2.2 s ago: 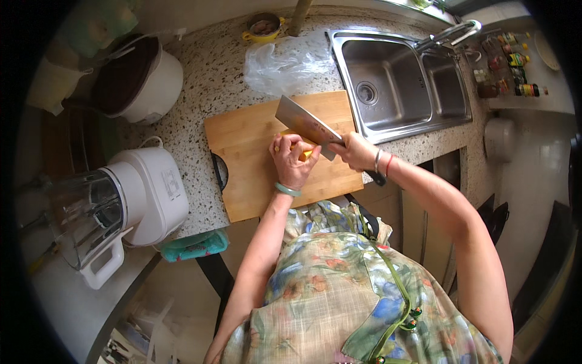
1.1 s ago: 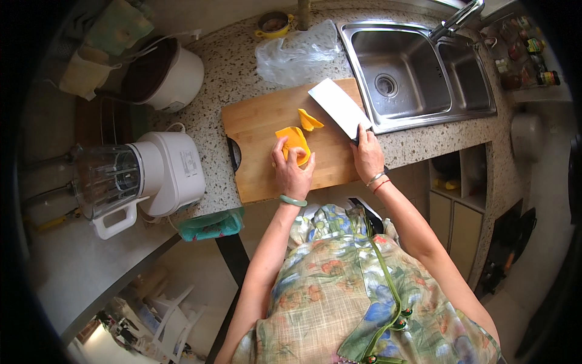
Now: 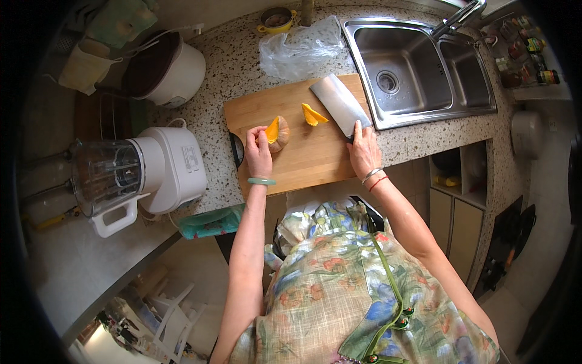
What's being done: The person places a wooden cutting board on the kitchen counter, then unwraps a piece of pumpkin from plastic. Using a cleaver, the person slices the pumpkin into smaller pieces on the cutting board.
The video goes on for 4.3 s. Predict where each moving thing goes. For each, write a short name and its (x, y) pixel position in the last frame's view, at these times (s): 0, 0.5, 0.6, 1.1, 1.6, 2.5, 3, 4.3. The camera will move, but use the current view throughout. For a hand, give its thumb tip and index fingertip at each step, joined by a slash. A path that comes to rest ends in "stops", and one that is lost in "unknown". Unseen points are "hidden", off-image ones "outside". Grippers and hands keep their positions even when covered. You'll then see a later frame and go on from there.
thin pumpkin offcuts: (313, 115) (313, 115) (313, 115) (312, 116) (311, 131) (221, 228) (224, 212) hidden
left hand: (262, 131)/(265, 129) (264, 131)/(262, 126) (277, 132)/(277, 125) (296, 113)/(295, 109) (295, 128)/(300, 119) (208, 229)/(214, 220) (201, 210)/(215, 203) (198, 224)/(209, 207)
right hand: (349, 145)/(359, 122) (346, 147)/(358, 124) (346, 147)/(357, 123) (322, 102)/(317, 102) (323, 116)/(313, 119) (218, 217)/(218, 219) (226, 202)/(229, 195) (229, 201)/(227, 196)

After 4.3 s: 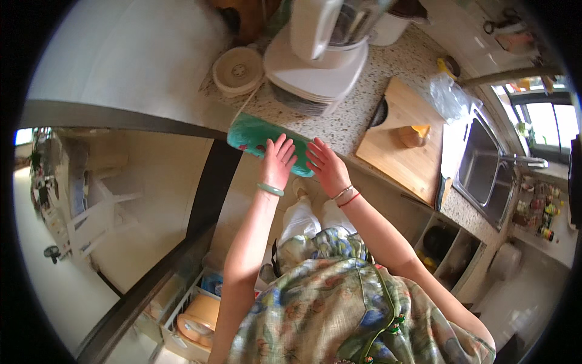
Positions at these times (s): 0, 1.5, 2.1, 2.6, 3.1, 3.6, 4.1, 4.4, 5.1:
steel cleaver with black handle: (452, 152) (452, 152) (453, 157) (463, 159) (441, 162) (441, 161) (443, 158) (441, 154) (424, 149)
large pumpkin chunk: (414, 136) (432, 135) (429, 139) (446, 150) (448, 154) (449, 151) (452, 147) (453, 146) (459, 143)
left hand: (268, 138)/(285, 134) (424, 146)/(424, 133) (408, 152)/(413, 124) (419, 162)/(421, 136) (417, 164)/(417, 145) (413, 163)/(407, 150) (416, 162)/(409, 151) stops
right hand: (327, 144)/(316, 140) (424, 187)/(434, 186) (438, 192)/(445, 192) (453, 185)/(456, 177) (433, 192)/(441, 180) (439, 193)/(438, 192) (444, 186)/(444, 198) (443, 179)/(443, 193) (426, 172)/(426, 183)

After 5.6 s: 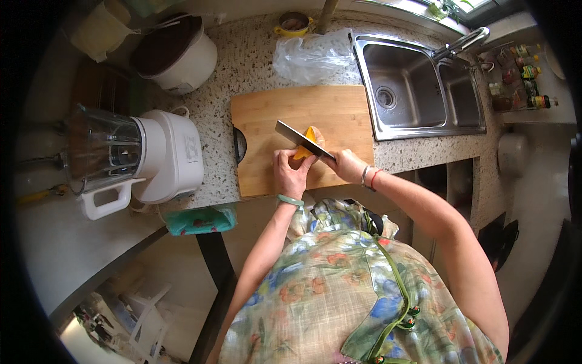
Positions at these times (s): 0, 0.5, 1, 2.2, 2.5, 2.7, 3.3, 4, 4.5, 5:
steel cleaver with black handle: (305, 141) (311, 139) (314, 137) (330, 114) (303, 106) (295, 107) (290, 103) (380, 118) (356, 131) (338, 144)
large pumpkin chunk: (311, 141) (347, 145) (347, 145) (347, 145) (347, 145) (347, 145) (347, 145) (362, 143) (365, 139) (364, 136)
small pumpkin wedge with tan skin: hidden (306, 162) (296, 158) (255, 119) stops
left hand: (315, 156)/(298, 154) (316, 174)/(305, 163) (301, 166)/(288, 155) (243, 109)/(238, 113) (245, 112)/(241, 109) (244, 110)/(240, 108) (247, 113)/(243, 107) (338, 163)/(332, 132) (322, 160)/(319, 135) (320, 153)/(312, 136)
right hand: (323, 157)/(331, 163) (328, 158)/(331, 163) (326, 155)/(328, 168) (336, 146)/(333, 147) (303, 127)/(296, 130) (292, 123)/(287, 126) (287, 119)/(278, 120) (376, 138)/(365, 136) (362, 159)/(358, 163) (352, 172)/(351, 173)

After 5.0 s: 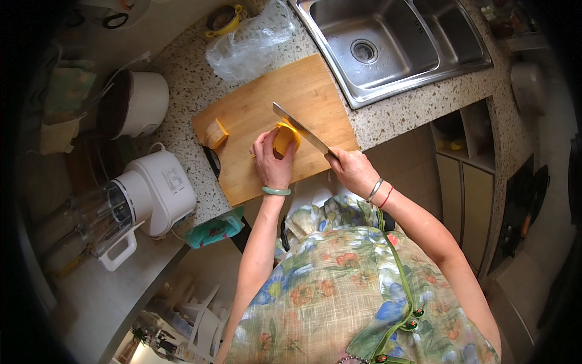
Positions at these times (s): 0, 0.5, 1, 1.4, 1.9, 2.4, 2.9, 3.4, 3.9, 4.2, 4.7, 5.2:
steel cleaver with black handle: (304, 130) (301, 130) (298, 126) (295, 123) (293, 122) (299, 124) (304, 120) (288, 120) (313, 97) (307, 118) (289, 141) (290, 160)
large pumpkin chunk: (286, 139) (283, 138) (274, 138) (267, 139) (268, 138) (278, 144) (282, 155) (278, 149) (278, 152) (283, 147) (273, 152) (263, 145)
left hand: (292, 143)/(276, 130) (293, 141)/(279, 130) (295, 141)/(281, 131) (297, 138)/(282, 129) (297, 139)/(283, 129) (296, 138)/(284, 129) (296, 137)/(284, 126) (292, 136)/(279, 130) (300, 148)/(287, 134) (291, 143)/(276, 133) (271, 148)/(261, 142) (287, 156)/(273, 146)
right hand: (327, 157)/(329, 157) (327, 156)/(332, 158) (322, 150)/(333, 157) (322, 143)/(330, 150) (318, 140)/(332, 148) (318, 146)/(327, 153) (323, 138)/(330, 144) (315, 145)/(317, 146) (326, 125)/(329, 135) (331, 146)/(329, 143) (322, 161)/(319, 148) (328, 168)/(319, 148)

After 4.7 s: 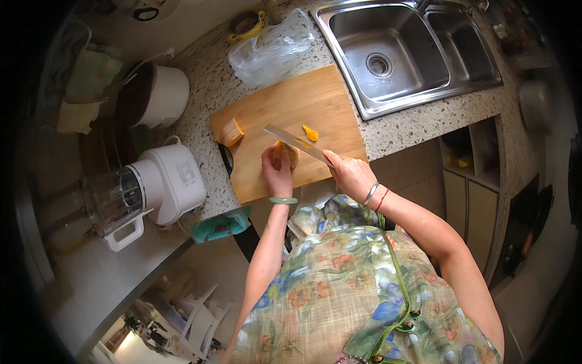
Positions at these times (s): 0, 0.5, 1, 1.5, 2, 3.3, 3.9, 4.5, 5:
steel cleaver with black handle: (301, 146) (301, 164) (301, 161) (287, 155) (290, 157) (299, 160) (294, 151) (294, 126) (302, 145)
large pumpkin chunk: (286, 154) (291, 144) (292, 140) hidden hidden (296, 145) (295, 143) (293, 152) (292, 155)
left hand: (283, 152)/(274, 145) (298, 160)/(285, 150) (300, 153)/(290, 147) (301, 154)/(293, 148) (302, 156)/(285, 149) (289, 158)/(278, 150) (294, 156)/(284, 152) (291, 153)/(283, 149) (296, 153)/(282, 147)
right hand: (331, 167)/(329, 154) (337, 174)/(329, 154) (339, 172)/(331, 151) (325, 168)/(315, 145) (328, 167)/(318, 145) (339, 173)/(330, 152) (332, 164)/(327, 151) (315, 146)/(318, 151) (334, 164)/(332, 158)

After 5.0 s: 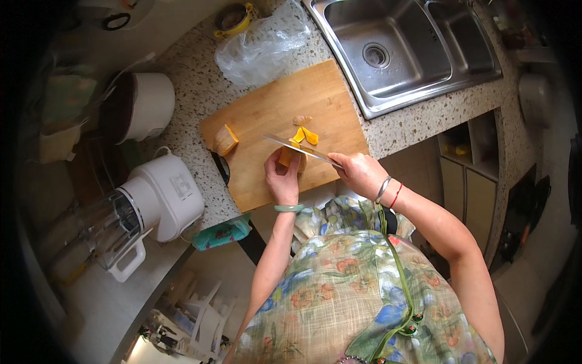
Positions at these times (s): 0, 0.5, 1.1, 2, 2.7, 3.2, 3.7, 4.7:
steel cleaver with black handle: (302, 149) (299, 149) (293, 149) (301, 163) (296, 168) (282, 130) (303, 152) (290, 158)
left hand: (295, 156)/(280, 149) (295, 160)/(283, 153) (298, 162)/(284, 155) (288, 161)/(277, 154) (287, 164)/(276, 157) (290, 160)/(277, 155) (292, 157)/(276, 151) (292, 165)/(279, 160)
right hand: (337, 168)/(334, 161) (339, 166)/(338, 163) (326, 164)/(320, 155) (340, 181)/(333, 165) (334, 189)/(328, 166) (317, 160)/(312, 150) (338, 180)/(336, 171) (326, 186)/(326, 176)

